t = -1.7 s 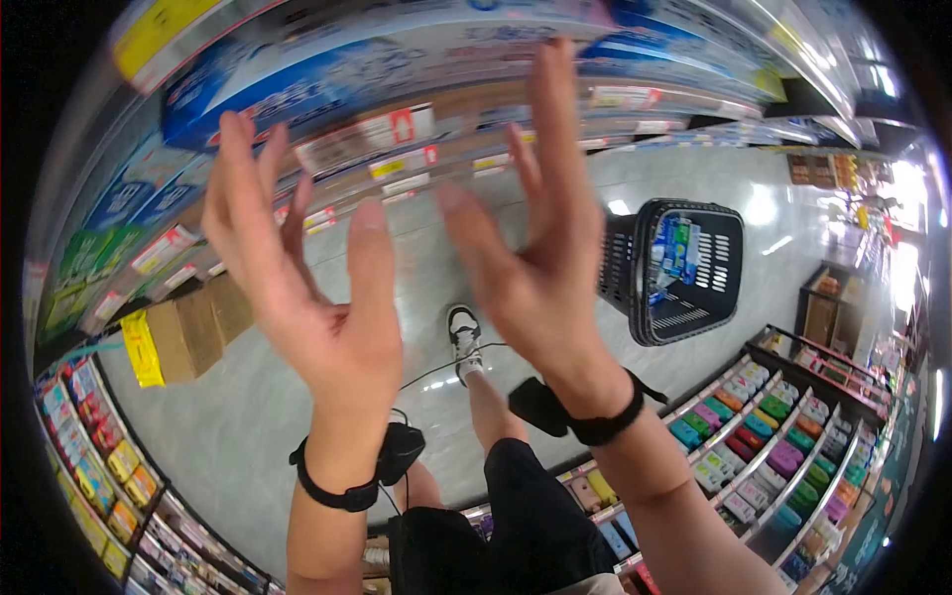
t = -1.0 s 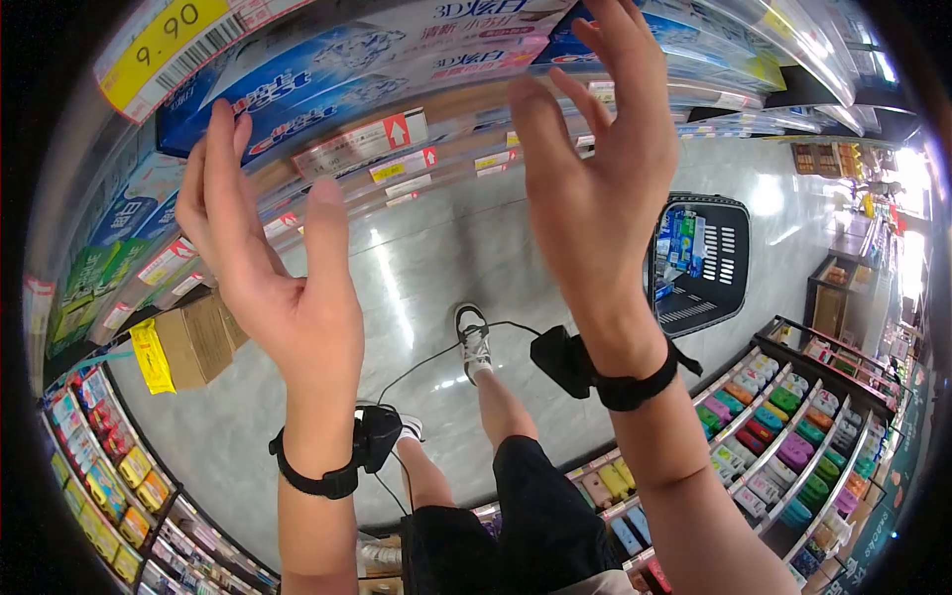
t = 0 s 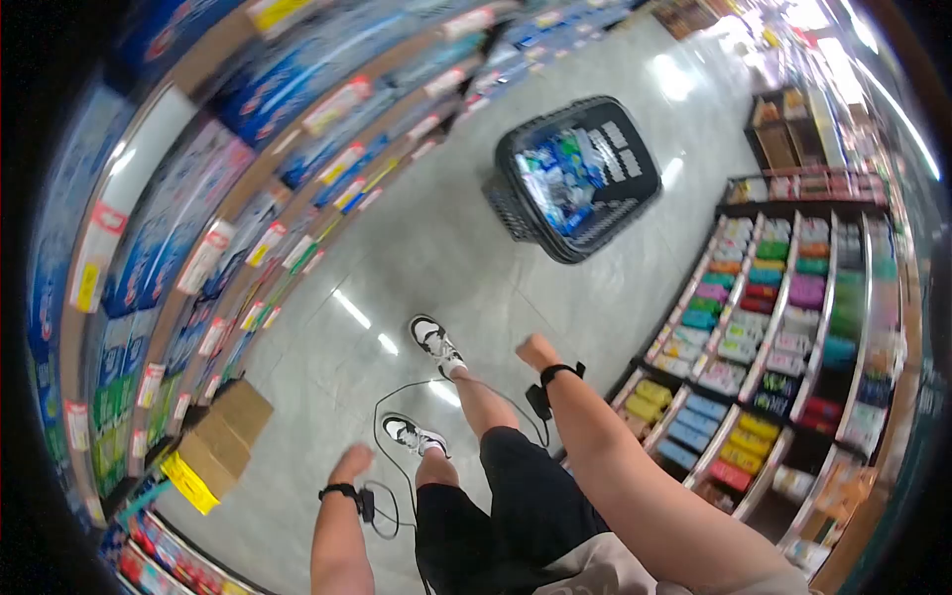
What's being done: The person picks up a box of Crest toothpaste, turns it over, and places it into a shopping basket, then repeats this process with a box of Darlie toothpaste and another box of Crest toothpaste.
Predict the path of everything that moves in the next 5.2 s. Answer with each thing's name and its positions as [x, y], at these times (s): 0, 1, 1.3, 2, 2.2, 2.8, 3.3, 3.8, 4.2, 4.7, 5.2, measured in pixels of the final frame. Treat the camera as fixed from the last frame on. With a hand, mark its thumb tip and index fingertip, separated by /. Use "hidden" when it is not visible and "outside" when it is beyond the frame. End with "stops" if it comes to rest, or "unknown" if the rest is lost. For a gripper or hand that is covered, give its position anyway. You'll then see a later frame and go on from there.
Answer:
blue and white Crest toothpaste box: [589, 155] [616, 143] [594, 150] [780, 200] [819, 321] [826, 578] hidden hidden [930, 350] [910, 239] [921, 324]
left hand: [371, 447]/[367, 442] [517, 196]/[489, 204] [537, 213]/[505, 198] [648, 204]/[626, 201] [799, 351]/[759, 285] unknown
right hand: [510, 346]/[515, 342] [600, 174]/[602, 177] [583, 178]/[595, 182] [768, 272]/[739, 261] [790, 395]/[760, 375] [787, 567]/[766, 568] [794, 568]/[779, 569] [839, 513]/[832, 503] [874, 393]/[870, 357] [897, 303]/[897, 256] [915, 299]/[905, 249]

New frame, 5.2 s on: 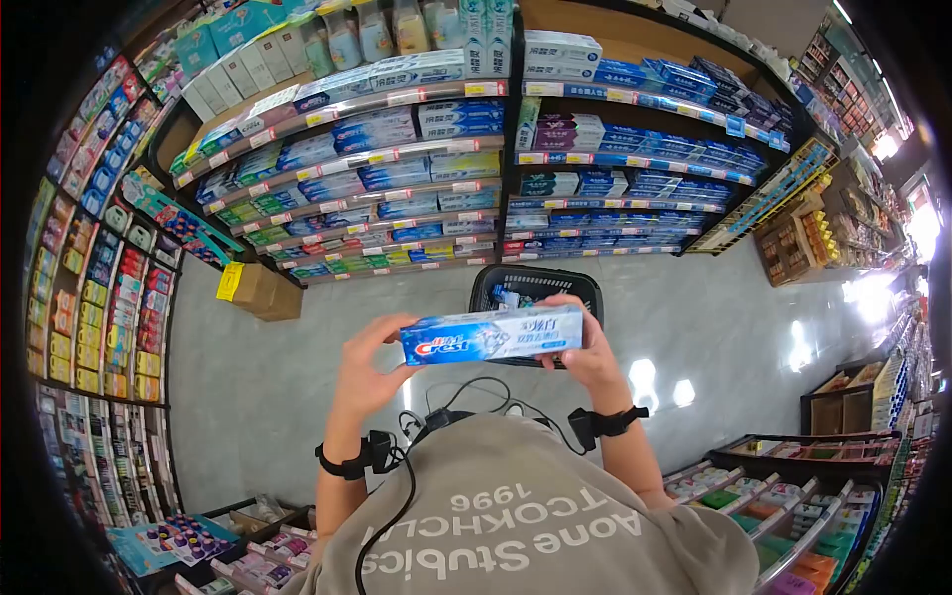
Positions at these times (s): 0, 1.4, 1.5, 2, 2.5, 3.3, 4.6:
blue and white Crest toothpaste box: [492, 335] [230, 355] [228, 355] [215, 314] [295, 245] [372, 186] [231, 199]
left hand: [424, 365]/[415, 323] [213, 371]/[194, 326] [210, 369]/[193, 324] [196, 329]/[182, 293] [153, 261]/[195, 231] [228, 217]/[254, 198] [207, 225]/[214, 203]
right hand: [562, 361]/[545, 297] [251, 355]/[269, 330] [250, 355]/[267, 331] [240, 303]/[256, 284] [291, 205]/[274, 217] [362, 162]/[328, 168] [249, 199]/[256, 171]

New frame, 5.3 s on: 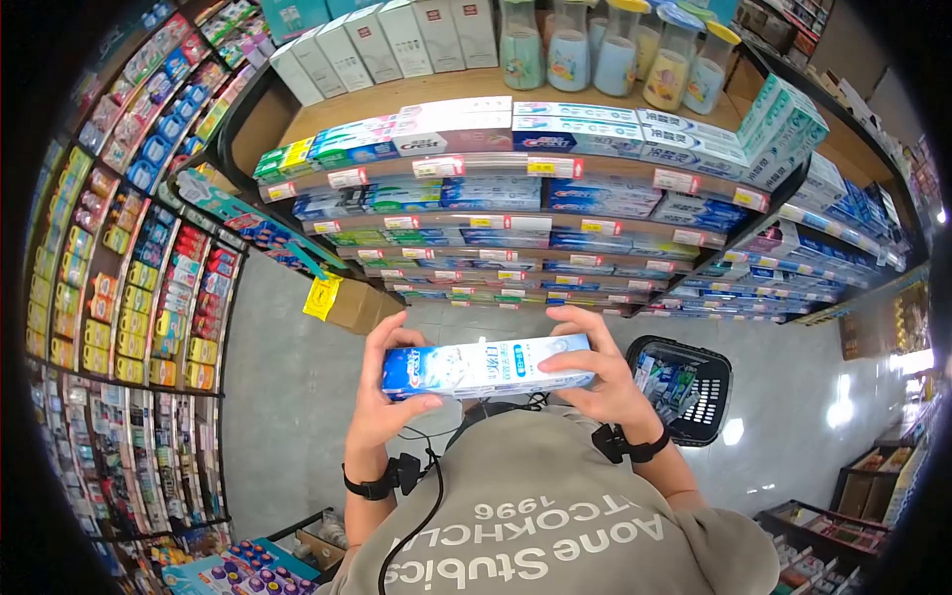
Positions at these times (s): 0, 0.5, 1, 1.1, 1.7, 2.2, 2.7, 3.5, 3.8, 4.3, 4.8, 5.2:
blue and white Crest toothpaste box: [488, 366] [506, 377] [475, 392] [477, 393] [502, 347] [461, 326] [451, 253] [470, 186] [478, 185] [483, 187] [482, 192] [491, 193]
left hand: [446, 407]/[398, 319] [455, 413]/[382, 348] [426, 425]/[382, 403] [430, 425]/[386, 406] [426, 353]/[421, 313] [382, 327]/[396, 319] [401, 257]/[410, 243] [435, 194]/[441, 187] [441, 188]/[442, 190] [443, 195]/[441, 191] [445, 204]/[443, 188] [447, 204]/[438, 192]
right hand: [550, 392]/[541, 360] [557, 403]/[562, 372] [522, 397]/[547, 358] [524, 393]/[550, 354] [565, 327]/[552, 312] [551, 316]/[532, 301] [517, 260]/[523, 249] [517, 199]/[538, 187] [517, 194]/[538, 183] [523, 201]/[541, 185] [524, 208]/[546, 192] [525, 214]/[543, 195]

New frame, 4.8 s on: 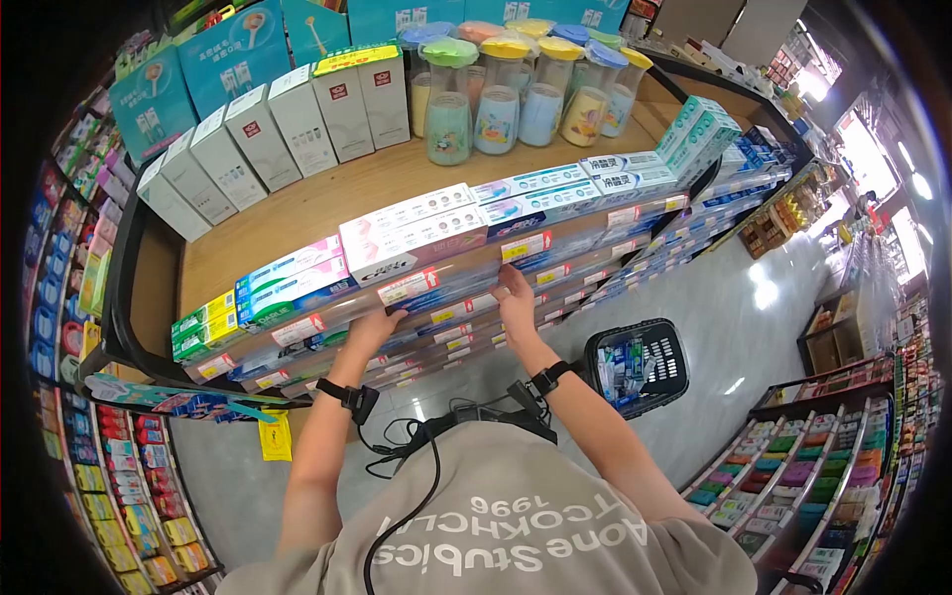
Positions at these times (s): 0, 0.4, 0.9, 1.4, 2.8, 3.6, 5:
blue and white Crest toothpaste box: [446, 290] [447, 289] [434, 241] stops
green and blue Darlie toothpaste box: hidden hidden hidden hidden [639, 357] [632, 374] [642, 538]
left hand: [405, 314]/[392, 295] [404, 312]/[384, 299] [411, 349]/[407, 339] [569, 324]/[569, 318] [649, 349]/[647, 348] [635, 461]/[628, 448] [611, 563]/[599, 554]
right hand: [491, 290]/[502, 265] [493, 295]/[500, 268] [578, 368]/[570, 364] [612, 426]/[608, 427] [633, 363]/[637, 372] [643, 391]/[641, 389] [687, 530]/[663, 506]

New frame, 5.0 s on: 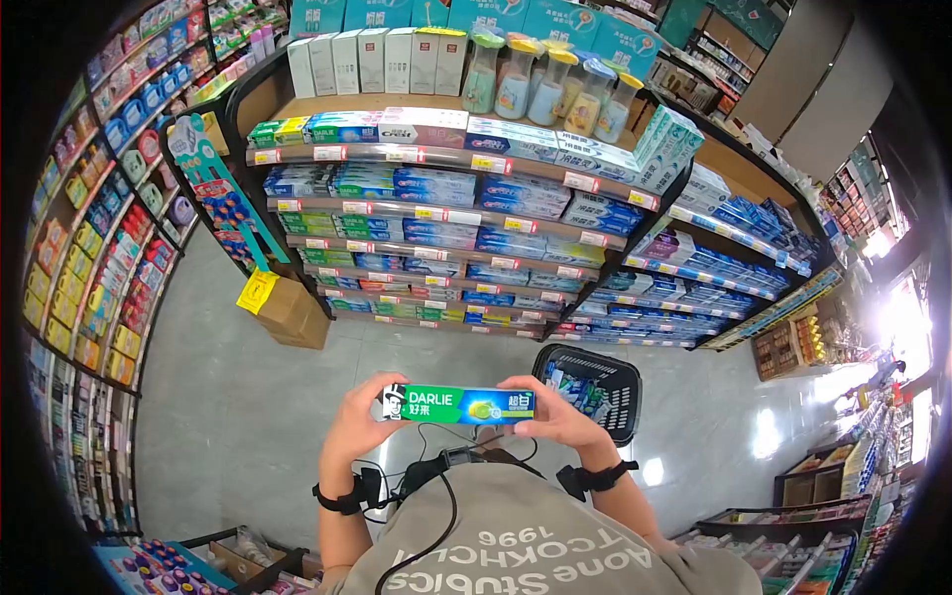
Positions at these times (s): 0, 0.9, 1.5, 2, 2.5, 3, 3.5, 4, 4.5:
green and blue Darlie toothpaste box: [458, 405] [357, 420] [308, 424] [358, 409] [394, 409] [395, 395] [427, 387] [413, 405] [411, 415]
left hand: [416, 421]/[406, 382] [336, 460]/[313, 421] [301, 468]/[271, 437] [339, 451]/[312, 410] [372, 447]/[345, 404] [383, 427]/[302, 354] unknown
right hand: [514, 433]/[500, 388] [408, 419]/[395, 399] [337, 409]/[331, 395] [402, 421]/[392, 383] [428, 429]/[423, 369] [435, 426]/[444, 338] [459, 411]/[459, 334] [452, 426]/[447, 363] [448, 431]/[453, 389]

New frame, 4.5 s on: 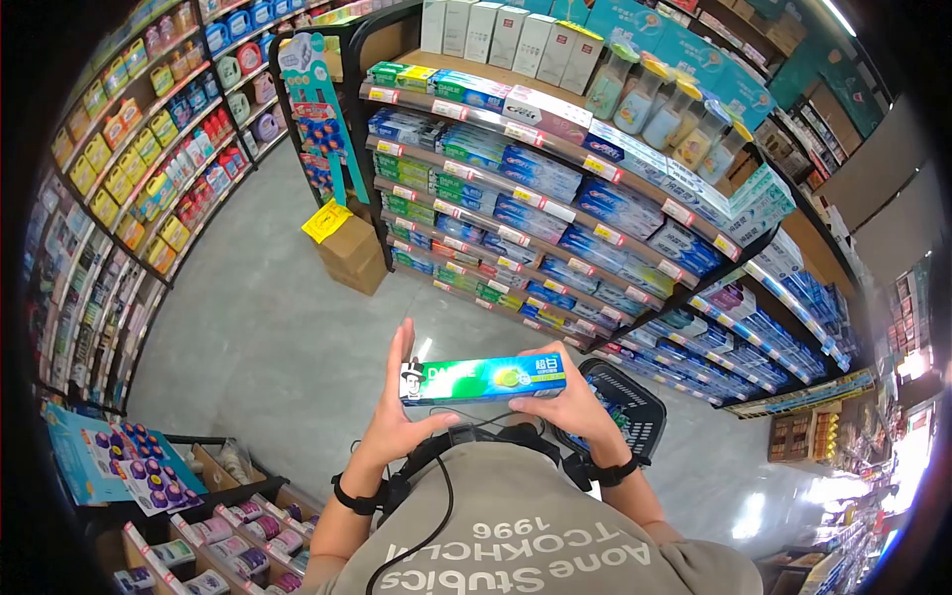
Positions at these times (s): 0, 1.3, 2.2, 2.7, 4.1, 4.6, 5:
green and blue Darlie toothpaste box: [483, 378] [535, 399] [547, 398] [547, 399] [551, 382] [558, 369] [573, 363]
left hand: [458, 418]/[400, 325] [507, 415]/[501, 371] [521, 414]/[514, 371] [518, 414]/[512, 369] [522, 396]/[520, 351] [518, 382]/[529, 329] [505, 221]/[499, 211]
right hand: [512, 405]/[530, 365] [556, 431]/[582, 408] [568, 432]/[594, 413] [568, 432]/[592, 411] [573, 414]/[594, 398] [580, 400]/[604, 387] [587, 380]/[616, 373]

